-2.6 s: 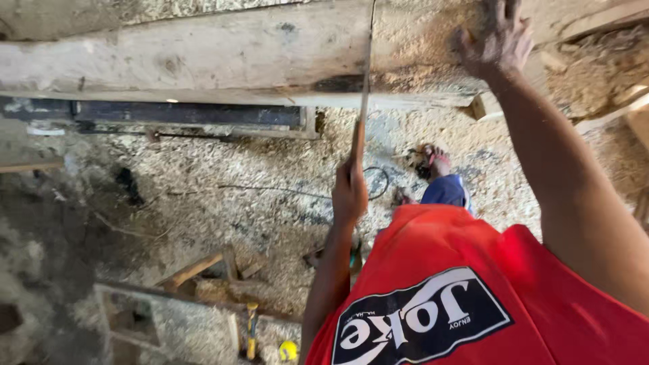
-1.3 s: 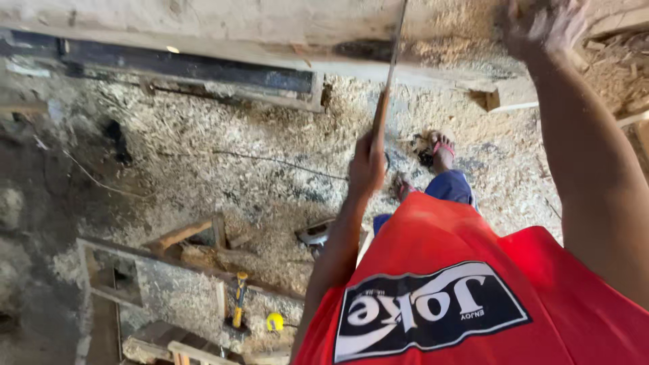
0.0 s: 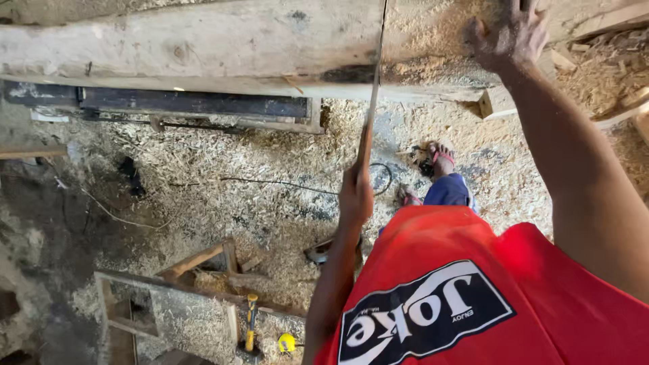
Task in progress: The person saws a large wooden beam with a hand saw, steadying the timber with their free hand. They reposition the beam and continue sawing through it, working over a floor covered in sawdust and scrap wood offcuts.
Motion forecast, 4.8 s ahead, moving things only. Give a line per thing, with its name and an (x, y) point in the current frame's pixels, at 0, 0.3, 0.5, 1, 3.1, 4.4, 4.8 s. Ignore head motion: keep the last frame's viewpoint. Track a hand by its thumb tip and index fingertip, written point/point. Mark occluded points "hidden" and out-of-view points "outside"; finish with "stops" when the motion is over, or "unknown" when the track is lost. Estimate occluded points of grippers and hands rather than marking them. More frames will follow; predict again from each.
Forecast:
hand saw with wooden handle: (373, 101) (374, 86) (378, 27) (379, 46) (377, 15) (380, 40) (374, 130)
left hand: (367, 172)/(361, 159) (366, 143)/(370, 146) (377, 64)/(369, 65) (370, 101)/(365, 111) (384, 27)/(383, 30) (391, 65)/(380, 61) (378, 231)/(363, 205)
right hand: (478, 21)/outside (476, 30)/outside (477, 28)/outside (476, 31)/outside (488, 14)/outside outside outside

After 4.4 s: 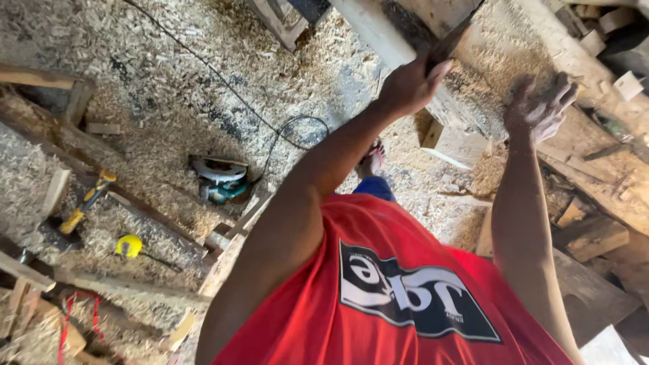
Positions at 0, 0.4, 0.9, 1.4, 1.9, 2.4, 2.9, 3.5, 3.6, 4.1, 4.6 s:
hand saw with wooden handle: (456, 35) (386, 110) (411, 81) (462, 35) (456, 40) (402, 103) (408, 91) (433, 66) (392, 108) (460, 39) (450, 39)
left hand: (447, 67)/(434, 53) (325, 202)/(322, 168) (383, 139)/(379, 115) (459, 62)/(443, 47) (454, 67)/(445, 56) (349, 188)/(339, 153) (373, 156)/(366, 131) (416, 110)/(409, 94) (346, 176)/(343, 149) (457, 58)/(442, 41) (469, 46)/(450, 33)
right hand: (533, 75)/(565, 72) (533, 75)/(566, 72) (537, 75)/(576, 68) (537, 75)/(573, 69) (533, 80)/(567, 78) (529, 80)/(564, 78) (528, 80)/(558, 80) (524, 82)/(554, 81) (524, 80)/(556, 80) (522, 85)/(561, 71) (523, 84)/(557, 83)

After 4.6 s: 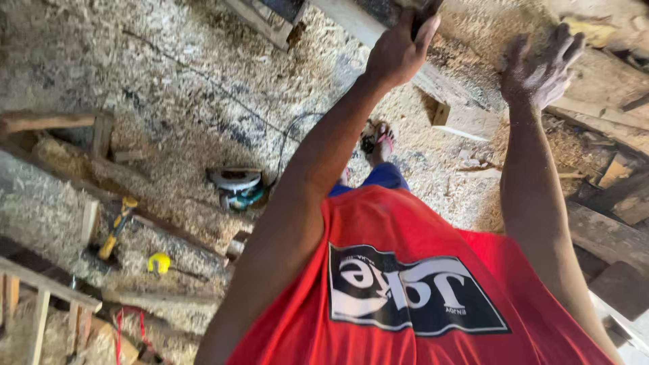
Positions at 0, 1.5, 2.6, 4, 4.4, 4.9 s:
hand saw with wooden handle: (426, 8) (389, 74) (415, 35) outside outside outside
left hand: (446, 12)/(427, 0) (361, 131)/(358, 114) (391, 88)/(384, 70) (392, 29)/(377, 33) (433, 15)/(419, 20) outside
right hand: (526, 38)/(567, 30) (529, 43)/(571, 20) (527, 49)/(565, 28) (485, 58)/(511, 56) (466, 67)/(515, 34) (473, 80)/(496, 38)

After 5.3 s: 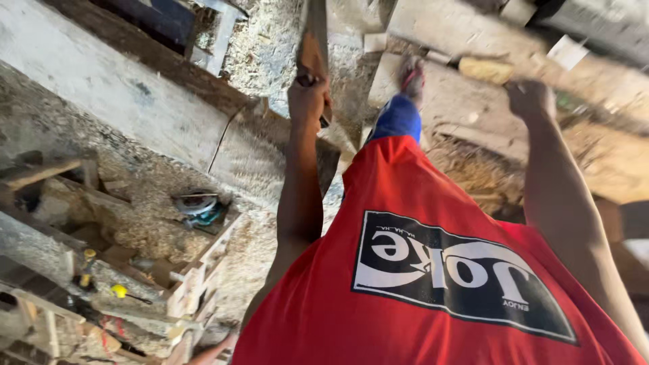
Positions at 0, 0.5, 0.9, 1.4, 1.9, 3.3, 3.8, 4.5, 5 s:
hand saw with wooden handle: (313, 41) (286, 5) (251, 10) outside outside (213, 90) (201, 155) (195, 144) (207, 166)
left hand: (326, 74)/(322, 84) (306, 36)/(306, 44) (272, 17)/(270, 29) outside outside/(197, 12) (217, 16)/(235, 45) (209, 123)/(219, 131) (197, 86)/(197, 106) (200, 152)/(214, 150)
right hand: (499, 83)/(509, 83) (548, 11)/(547, 25) outside outside outside unknown

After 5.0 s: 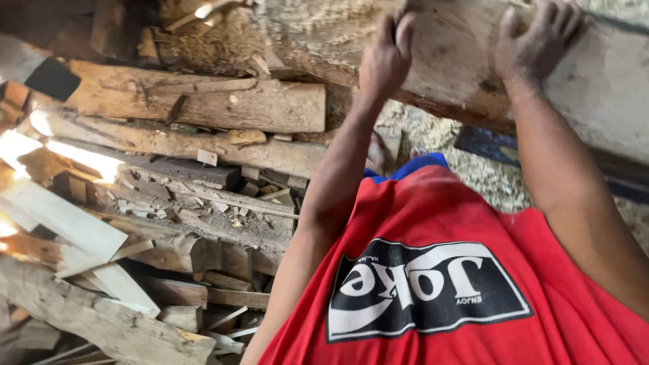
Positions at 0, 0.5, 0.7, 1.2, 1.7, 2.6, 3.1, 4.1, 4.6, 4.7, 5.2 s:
hand saw with wooden handle: (403, 8) (402, 26) (402, 26) (414, 6) (393, 59) (401, 37) (421, 2) (379, 104) (382, 82) (374, 106) (391, 64)
left hand: (406, 32)/(398, 32) (402, 65)/(402, 43) (400, 68)/(397, 57) (412, 12)/(404, 15) (375, 122)/(374, 116) (400, 87)/(383, 66) (423, 11)/(409, 6) (352, 204)/(346, 185) (367, 165)/(363, 153) (350, 208)/(343, 189) (382, 136)/(378, 126)
right hand: (518, 26)/(536, 10) (515, 27)/(537, 10) (522, 14)/(541, 2) (522, 15)/(545, 2) (523, 16)/(547, 5) outside (537, 3)/outside (523, 10)/(542, 0) (528, 9)/outside (528, 10)/outside (528, 8)/outside

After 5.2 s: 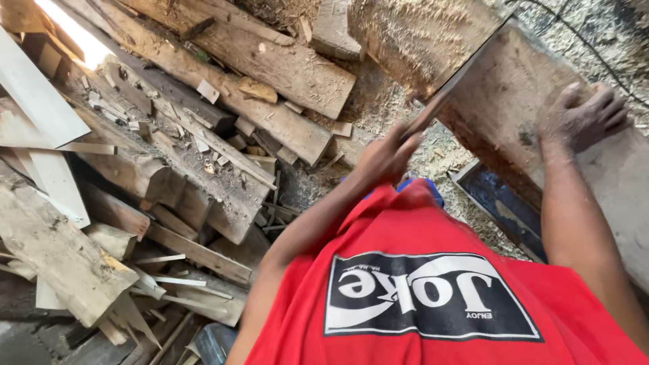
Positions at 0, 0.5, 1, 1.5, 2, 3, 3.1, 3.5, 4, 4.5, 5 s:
hand saw with wooden handle: (451, 84) (495, 45) (486, 55) (431, 115) (432, 109) (491, 60) (489, 57) (427, 120) (418, 126) (484, 57) (492, 50)
left hand: (412, 145)/(409, 135) (483, 68)/(472, 61) (478, 85)/(472, 73) (376, 192)/(372, 169) (389, 180)/(385, 156) (484, 77)/(468, 74) (484, 77)/(468, 66) (385, 191)/(378, 166) (357, 207)/(358, 185) (475, 85)/(476, 72) (484, 70)/(470, 63)
right hand: (573, 95)/(594, 89) (579, 94)/(600, 91) (577, 91)/(602, 97) (578, 92)/(601, 95) (581, 92)/(604, 92) (584, 95)/(608, 97) (583, 92)/(608, 93) (579, 101)/(603, 96) (575, 97)/(601, 93) (573, 93)/(592, 97) (570, 102)/(592, 100)

